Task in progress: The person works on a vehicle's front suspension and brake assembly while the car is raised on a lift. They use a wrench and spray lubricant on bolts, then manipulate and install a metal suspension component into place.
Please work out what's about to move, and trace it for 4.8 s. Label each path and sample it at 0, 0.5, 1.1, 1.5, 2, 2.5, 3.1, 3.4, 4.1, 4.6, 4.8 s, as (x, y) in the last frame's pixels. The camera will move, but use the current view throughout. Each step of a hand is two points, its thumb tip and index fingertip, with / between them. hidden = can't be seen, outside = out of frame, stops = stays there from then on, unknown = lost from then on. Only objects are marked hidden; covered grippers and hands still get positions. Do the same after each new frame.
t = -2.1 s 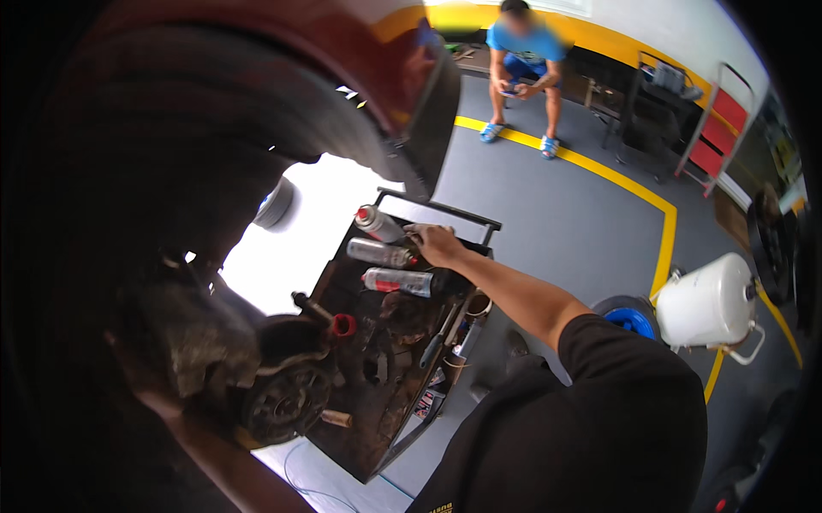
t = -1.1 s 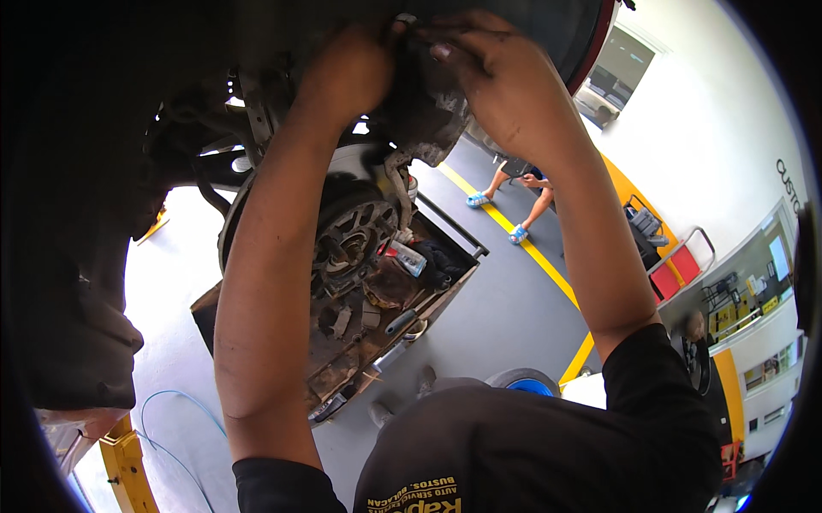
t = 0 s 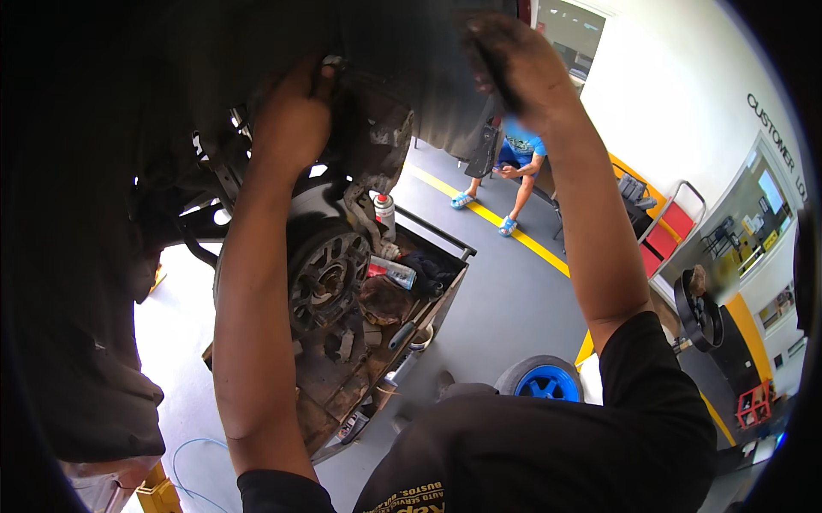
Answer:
dark sheet of sandpaper: (460, 64) (393, 73) (389, 60) (384, 52) (372, 65) (343, 89) (348, 81) (347, 91) (339, 94) (382, 92) (344, 87)
left hand: (317, 73)/(310, 60) (290, 104)/(306, 81) (285, 98)/(301, 79) (288, 105)/(308, 78) (324, 88)/(328, 67) (312, 93)/(325, 49) (309, 86)/(304, 67) (306, 85)/(306, 63) (315, 102)/(331, 53) (317, 90)/(325, 52) (311, 86)/(313, 59)
right hand: (465, 25)/(450, 20) (388, 39)/(381, 26) (398, 88)/(402, 75) (391, 57)/(392, 54) (376, 55)/(386, 57) (374, 66)/(378, 69) (378, 48)/(382, 51) (380, 59)/(381, 63) (380, 70)/(372, 66) (396, 86)/(386, 78) (381, 77)/(370, 68)

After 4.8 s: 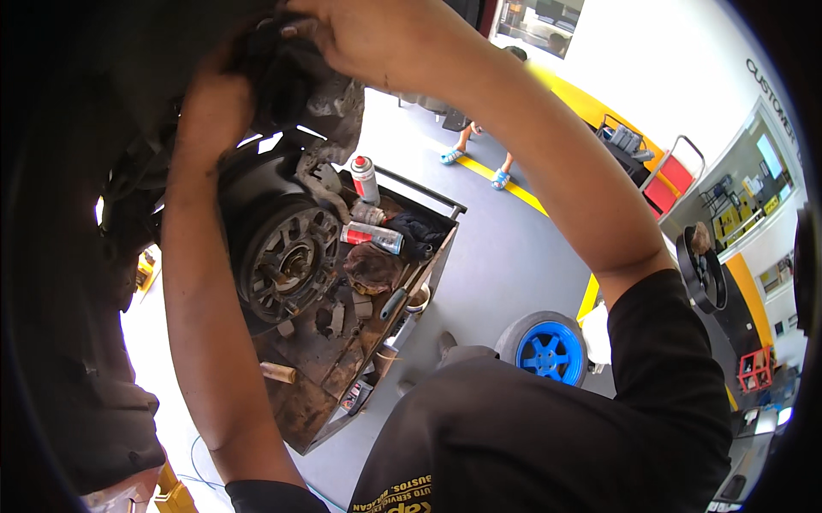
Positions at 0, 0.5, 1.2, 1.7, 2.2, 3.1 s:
grimy metal brake caliper: (321, 109) (331, 100) (336, 103) (338, 105) (339, 111) (317, 111)
dark sheet of sandpaper: (276, 49) (326, 40) (327, 60) hidden hidden (371, 63)
left hand: (254, 56)/(256, 28) (262, 57)/(266, 25) (285, 42)/(290, 14) (283, 41)/(294, 15) (290, 44)/(291, 13) (262, 53)/(265, 30)
right hand: (317, 29)/(305, 22) (346, 40)/(332, 31) (355, 39)/(334, 34) (345, 28)/(330, 24) (337, 33)/(326, 29) (377, 14)/(364, 13)

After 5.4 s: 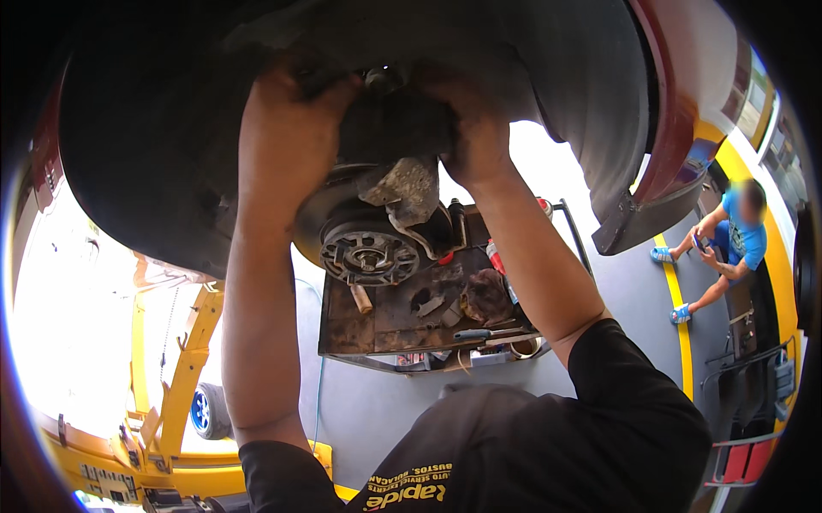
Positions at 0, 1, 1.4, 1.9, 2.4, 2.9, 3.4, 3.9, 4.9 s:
grimy metal brake caliper: (405, 180) (392, 181) (388, 174) (388, 177) (381, 177) (376, 182) (367, 187) (411, 173) (438, 150)
dark sheet of sandpaper: (392, 126) (365, 113) (333, 98) (313, 110) (303, 104) hidden hidden hidden hidden
left hand: (317, 98)/(319, 74) (326, 105)/(345, 85) (328, 88)/(345, 69) (313, 143)/(326, 99) (325, 106)/(285, 63) (314, 116)/(303, 103) (296, 121)/(298, 106) (361, 145)/(360, 129) (384, 136)/(384, 125)
right hand: (429, 104)/(413, 81) (416, 87)/(389, 67) (377, 46)/(360, 37) (352, 83)/(333, 76) (345, 109)/(330, 86) (356, 101)/(344, 91) (374, 120)/(350, 96) (422, 108)/(393, 84) (441, 91)/(415, 75)

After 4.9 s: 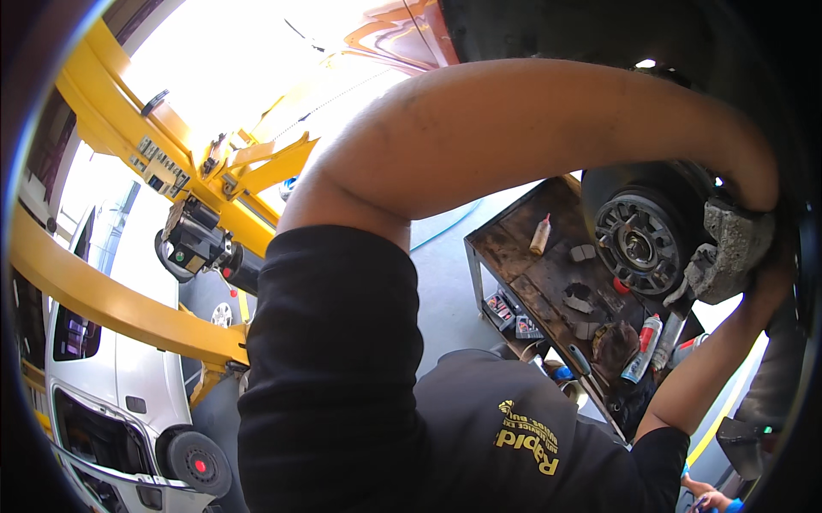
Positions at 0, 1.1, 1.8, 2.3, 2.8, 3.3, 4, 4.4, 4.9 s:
grimy metal brake caliper: (732, 246) (713, 237) (706, 240) (706, 237) (707, 240) stops
dark sheet of sandpaper: hidden (715, 131) (703, 169) (721, 157) (695, 168) (697, 158) (685, 170) (713, 177) (709, 181)
left hand: (748, 214)/(742, 197) (741, 141)/(728, 120) (741, 176)/(745, 139) (738, 178)/(742, 135) (725, 163)/(746, 124) (726, 162)/(720, 136) (717, 169)/(710, 132) (734, 186)/(738, 151) (740, 193)/(737, 162)
right hand: (769, 219)/(770, 189) (763, 190)/(757, 165) (755, 183)/(752, 162) (752, 177)/(754, 157) (749, 179)/(750, 154) (747, 179)/(746, 157) stops

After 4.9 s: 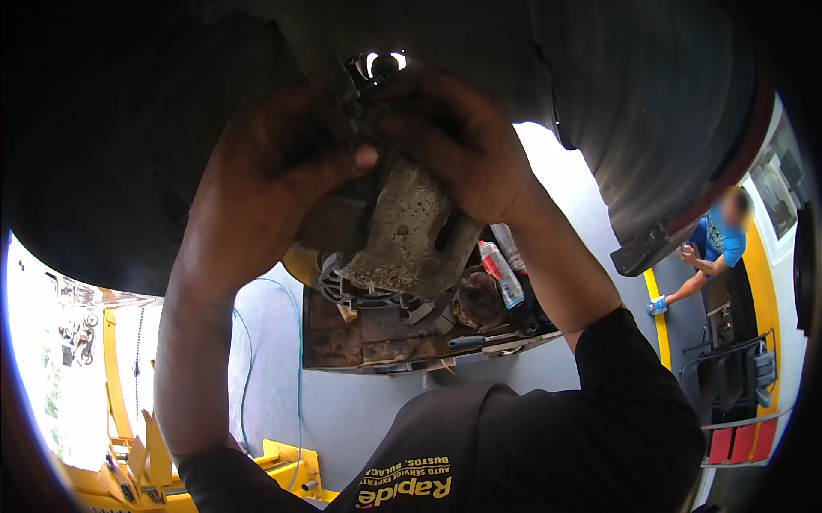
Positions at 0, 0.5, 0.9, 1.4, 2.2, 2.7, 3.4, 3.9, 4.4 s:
dark sheet of sandpaper: (337, 205) (312, 245) (323, 201) (318, 258) (342, 232) (327, 269) (345, 208) (318, 194) (340, 191)
left hand: (375, 169)/(353, 134) (348, 173)/(334, 143) (330, 175)/(318, 160) (339, 183)/(329, 169) (346, 156)/(343, 162) (337, 212)/(334, 204) (344, 193)/(355, 174) (315, 164)/(338, 134) (340, 142)/(358, 132)
right hand: (387, 133)/(375, 105) (376, 137)/(367, 110) (384, 136)/(375, 110) (387, 133)/(375, 108) (398, 125)/(387, 97) (418, 134)/(401, 88) (407, 131)/(400, 106) (387, 141)/(388, 104) (391, 131)/(397, 103)

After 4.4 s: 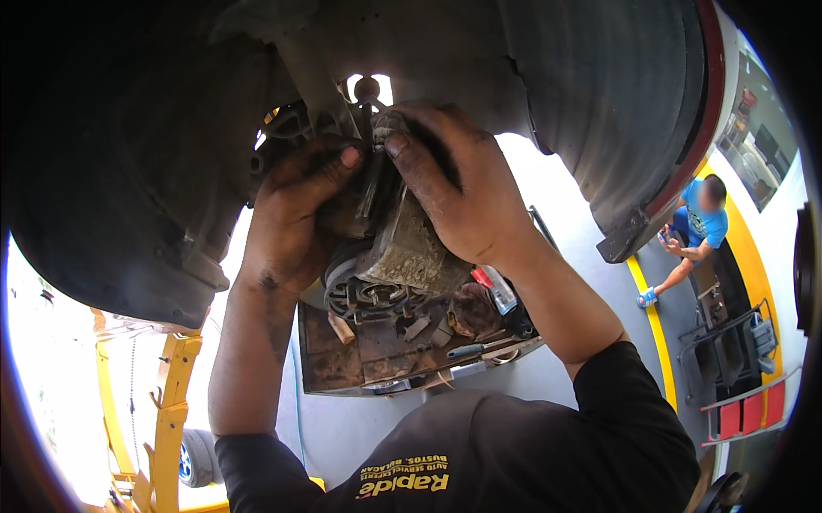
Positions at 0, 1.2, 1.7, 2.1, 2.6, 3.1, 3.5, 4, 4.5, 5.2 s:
grimy metal brake caliper: (411, 241) (411, 250) (431, 252) (476, 228) (456, 167) (462, 177) (447, 162) (462, 187) (400, 241) (434, 249)
dark sheet of sandpaper: (344, 203) (332, 199) hidden hidden hidden hidden hidden hidden (245, 246) (339, 152)
left hand: (343, 155)/(357, 147) (363, 155)/(360, 127) (382, 186)/(379, 143) (428, 179)/(417, 174) (425, 145)/(425, 135) (441, 129)/(440, 121) (440, 117)/(443, 103) (432, 149)/(431, 121) (257, 184)/(236, 179) (358, 169)/(301, 114)
right hand: (393, 143)/(395, 118) (391, 146)/(383, 114) (422, 143)/(406, 128) (452, 102)/(441, 85) (465, 97)/(456, 78) (472, 95)/(461, 75) (464, 97)/(452, 79) (459, 98)/(448, 82) (400, 133)/(396, 114) (400, 166)/(360, 125)

